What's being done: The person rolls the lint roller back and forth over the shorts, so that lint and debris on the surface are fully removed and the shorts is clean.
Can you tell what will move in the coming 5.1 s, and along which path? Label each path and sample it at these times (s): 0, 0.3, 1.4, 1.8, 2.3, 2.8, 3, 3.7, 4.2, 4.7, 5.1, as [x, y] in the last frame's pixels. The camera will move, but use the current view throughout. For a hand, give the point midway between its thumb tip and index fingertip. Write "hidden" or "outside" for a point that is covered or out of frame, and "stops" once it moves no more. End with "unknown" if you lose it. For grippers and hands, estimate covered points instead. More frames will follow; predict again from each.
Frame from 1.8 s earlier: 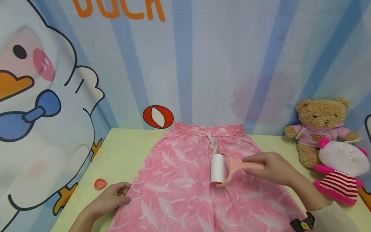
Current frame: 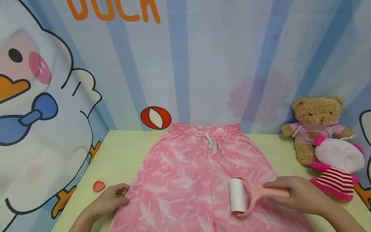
pink-handled white lint roller: [252, 195] [264, 193] [299, 195] [291, 193] [269, 191] [248, 191] [243, 191] [226, 191] [228, 190] [240, 160] [257, 140]
right hand: [260, 188] [270, 186] [303, 188] [296, 188] [275, 185] [255, 185] [251, 185] [235, 185] [237, 184] [248, 160] [261, 146]

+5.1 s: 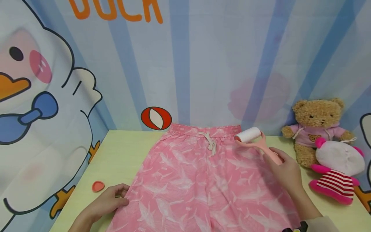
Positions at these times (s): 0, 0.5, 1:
pink-handled white lint roller: [257, 142] [270, 142] hidden
right hand: [261, 148] [269, 147] unknown

